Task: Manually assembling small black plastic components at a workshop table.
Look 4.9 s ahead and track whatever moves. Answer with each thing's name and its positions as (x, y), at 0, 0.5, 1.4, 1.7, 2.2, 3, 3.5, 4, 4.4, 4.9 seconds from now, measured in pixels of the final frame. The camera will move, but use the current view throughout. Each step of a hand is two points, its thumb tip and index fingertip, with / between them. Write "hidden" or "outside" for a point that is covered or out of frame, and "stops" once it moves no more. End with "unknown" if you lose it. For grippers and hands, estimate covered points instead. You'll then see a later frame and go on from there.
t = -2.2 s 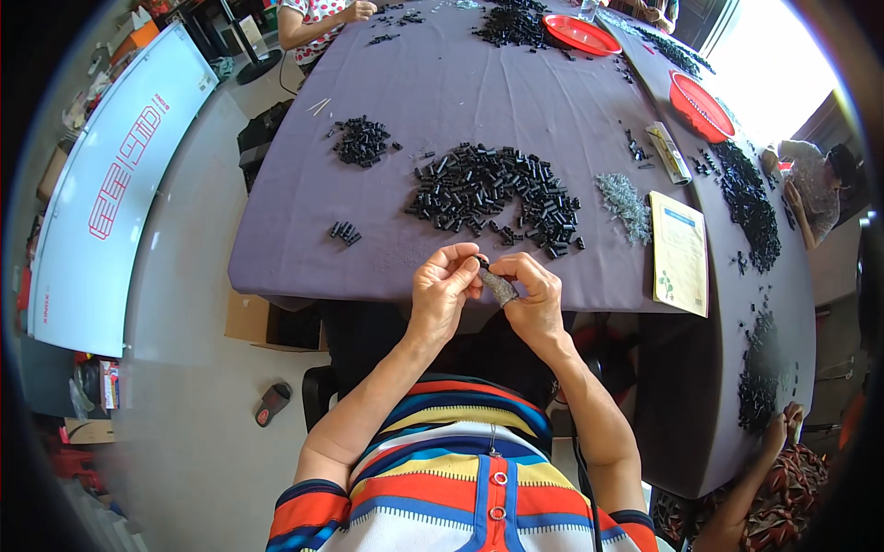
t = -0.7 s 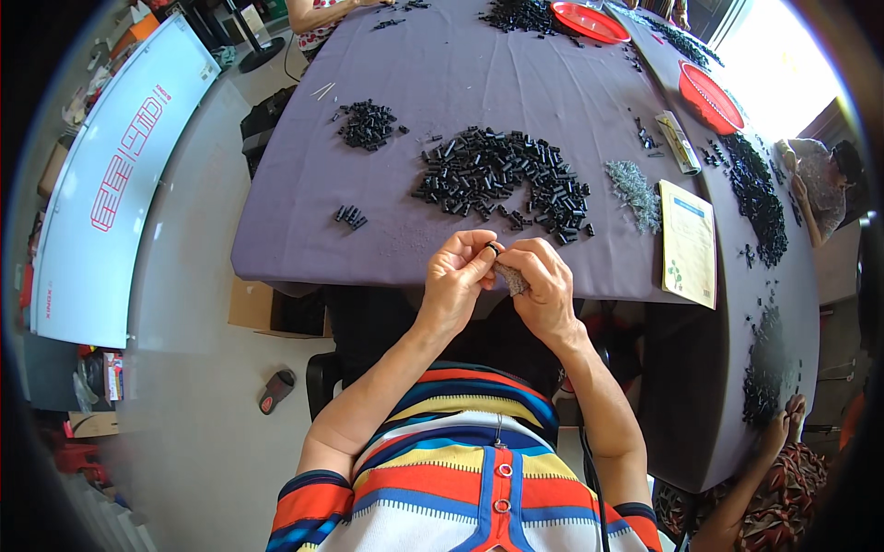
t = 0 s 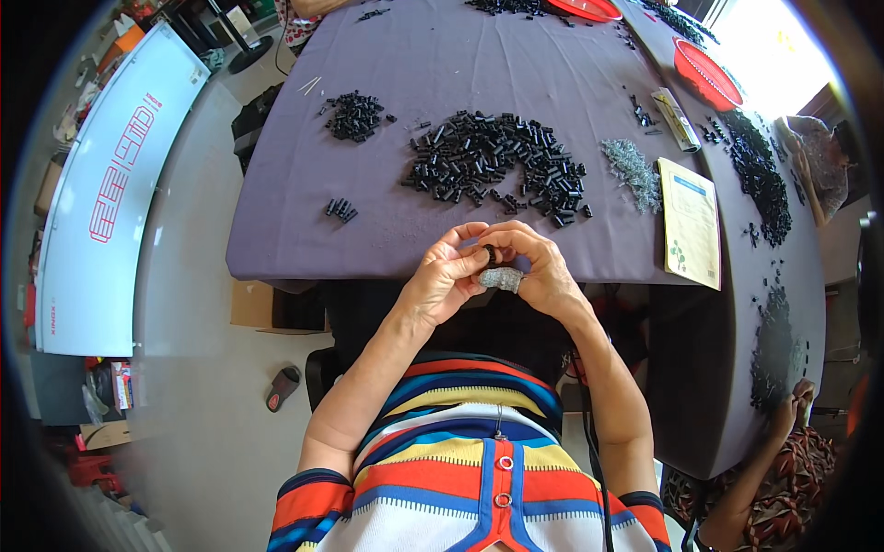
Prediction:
left hand: (482, 248)/(484, 224) (482, 249)/(481, 229) (478, 247)/(474, 228) (473, 243)/(473, 234) (394, 226)/(387, 216) (418, 192)/(419, 178) (521, 214)/(498, 158) (519, 190)/(516, 163) (425, 175)/(435, 165) (412, 186)/(411, 179)
right hand: (486, 276)/(484, 244) (492, 270)/(487, 243) (489, 265)/(485, 241) (543, 224)/(546, 204) (628, 197)/(628, 195) (625, 202)/(626, 196) (621, 202)/(624, 197) (628, 207)/(628, 196) stops

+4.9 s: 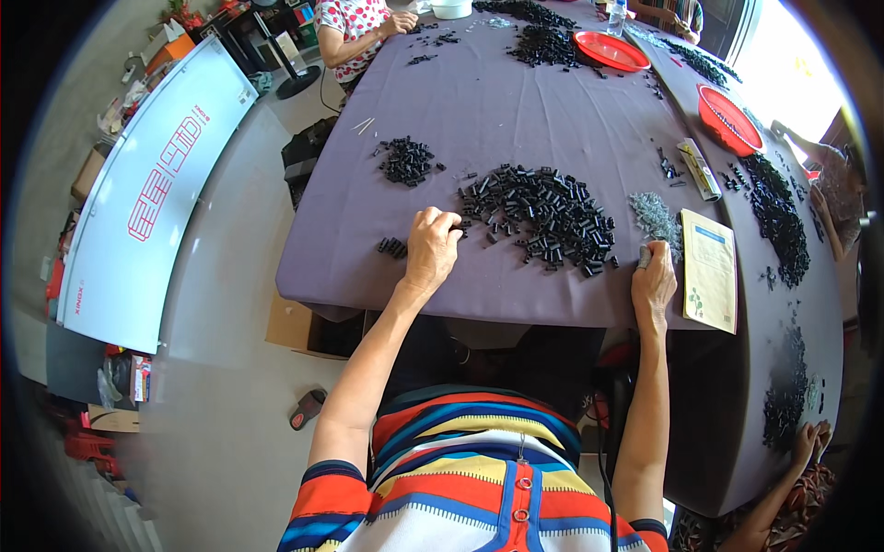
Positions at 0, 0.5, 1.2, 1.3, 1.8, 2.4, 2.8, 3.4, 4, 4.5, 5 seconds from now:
small black plastic component: hidden hidden (513, 265) (516, 270) (524, 282) (502, 275) (487, 270) (483, 267) (507, 285) stops
left hand: (457, 231)/(457, 225) (456, 229)/(452, 224) (510, 269)/(512, 258) (513, 274)/(514, 263) (520, 288)/(524, 278) (507, 297)/(514, 288) (485, 274)/(490, 268) (481, 269)/(487, 263) (496, 282)/(505, 279) (500, 288)/(505, 274) (500, 288)/(504, 278)
right hand: (651, 255)/(651, 246) (648, 253)/(648, 241) (624, 254)/(616, 235) (587, 264)/(577, 246) (548, 297)/(532, 276) (526, 291)/(529, 281) (521, 236)/(510, 229) (514, 224)/(502, 218) (531, 300)/(521, 282) (532, 306)/(523, 288) (533, 312)/(519, 296)

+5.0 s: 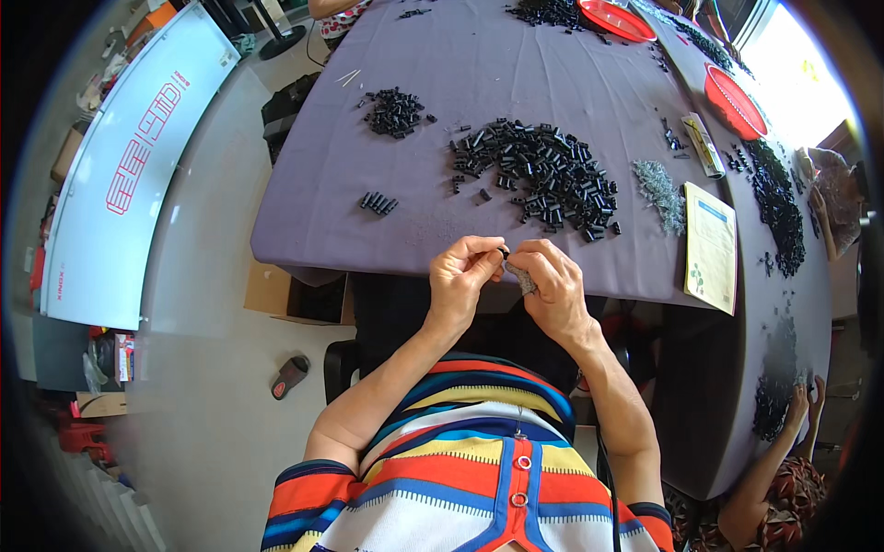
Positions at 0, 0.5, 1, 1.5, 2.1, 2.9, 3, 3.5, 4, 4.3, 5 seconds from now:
small black plastic component: (503, 253) (500, 256) (508, 264) (511, 268) hidden hidden hidden hidden hidden hidden hidden
bunch of assembled black plastic components: (378, 204) (378, 204) (378, 204) (378, 204) hidden hidden hidden hidden hidden hidden (261, 272)
left hand: (494, 250)/(499, 238) (491, 247)/(492, 229) (497, 257)/(500, 235) (501, 263)/(502, 237) (407, 204)/(399, 202) (394, 193)/(383, 190) (381, 188)/(370, 188) (372, 195)/(362, 197) (373, 199)/(365, 202) (366, 202)/(361, 203) (248, 252)/(253, 258)
right hand: (529, 277)/(516, 259) (514, 274)/(517, 248) (510, 284)/(504, 253) (508, 282)/(507, 261) (521, 258)/(529, 233) (533, 259)/(528, 237) (530, 258)/(527, 238) (531, 256)/(527, 240) (529, 258)/(526, 242) (577, 226)/(572, 212) (584, 223)/(577, 218)

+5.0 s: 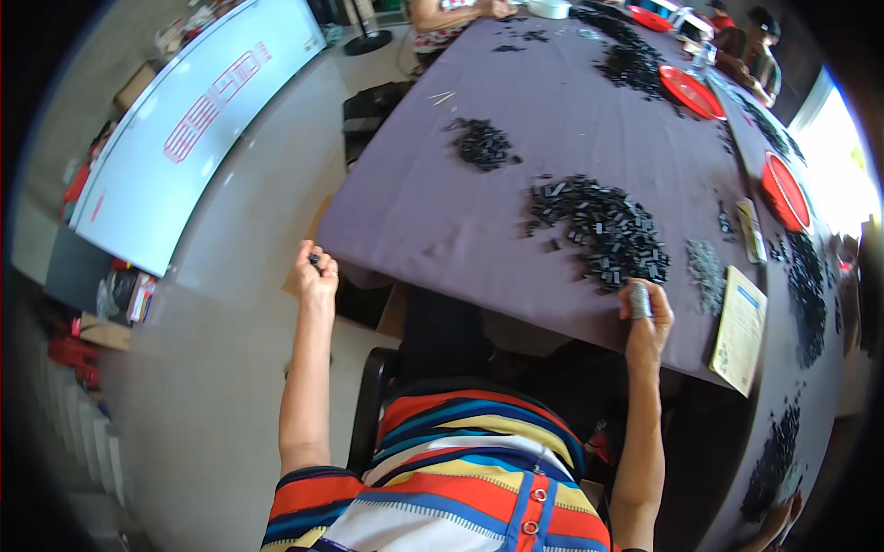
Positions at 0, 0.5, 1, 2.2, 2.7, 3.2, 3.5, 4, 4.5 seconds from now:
left hand: (308, 238)/(312, 246) (317, 259)/(331, 266) (304, 264)/(308, 265) (520, 267)/(512, 268) (526, 269)/(519, 270) (551, 249)/(554, 241) (559, 256)/(563, 247) (570, 290)/(575, 281) (568, 295)/(575, 289)
right hand: (636, 288)/(630, 282) (628, 290)/(624, 283) (617, 291)/(613, 288) (696, 278)/(693, 275) (697, 283)/(698, 270) (676, 299)/(679, 287) (654, 297)/(660, 286) (586, 323)/(590, 299) (584, 320)/(590, 302)

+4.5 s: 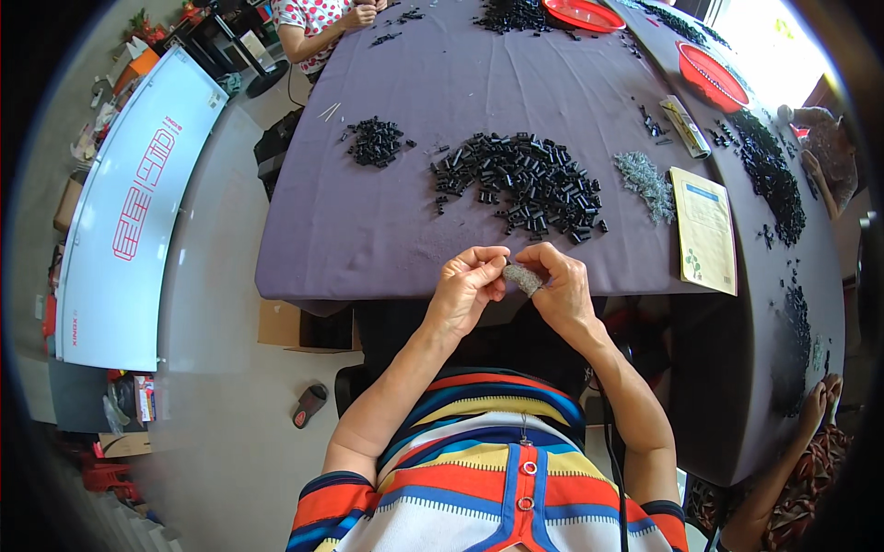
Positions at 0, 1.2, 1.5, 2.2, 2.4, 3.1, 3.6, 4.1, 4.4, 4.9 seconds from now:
small black plastic component: (507, 261) (442, 242) (485, 245) (487, 256) (503, 255) (496, 255) (498, 258) (498, 261) (497, 257) (497, 267)
left hand: (497, 258)/(503, 250) (432, 240)/(433, 232) (475, 243)/(476, 235) (476, 258)/(476, 241) (493, 256)/(494, 240) (488, 256)/(488, 243) (489, 258)/(488, 246) (493, 261)/(494, 249) (490, 257)/(490, 242) (488, 260)/(488, 239)
right hand: (524, 277)/(522, 257) (481, 234)/(471, 217) (524, 262)/(513, 245) (504, 277)/(503, 261) (519, 274)/(516, 258) (516, 278)/(512, 263) (514, 279)/(512, 264) (512, 277)/(511, 264) (510, 277)/(510, 262) (503, 284)/(500, 251)

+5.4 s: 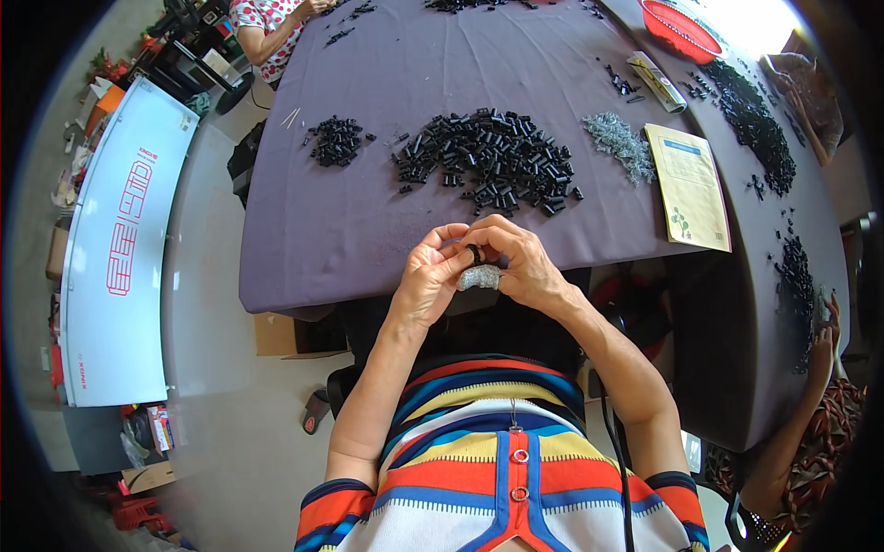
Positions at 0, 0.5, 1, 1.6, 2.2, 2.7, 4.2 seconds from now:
small black plastic component: (474, 254) (473, 255) (461, 255) (453, 252) (456, 252) (455, 252) hidden
left hand: (467, 249)/(465, 225) (462, 250)/(464, 224) (454, 248)/(451, 225) (445, 248)/(453, 232) (447, 248)/(452, 234) (448, 249)/(454, 233) (328, 235)/(326, 221)
right hand: (477, 271)/(467, 245) (464, 274)/(469, 248) (474, 260)/(473, 226) (616, 183)/(615, 171) (625, 185)/(617, 166) (596, 192)/(584, 175) (618, 172)/(616, 161)

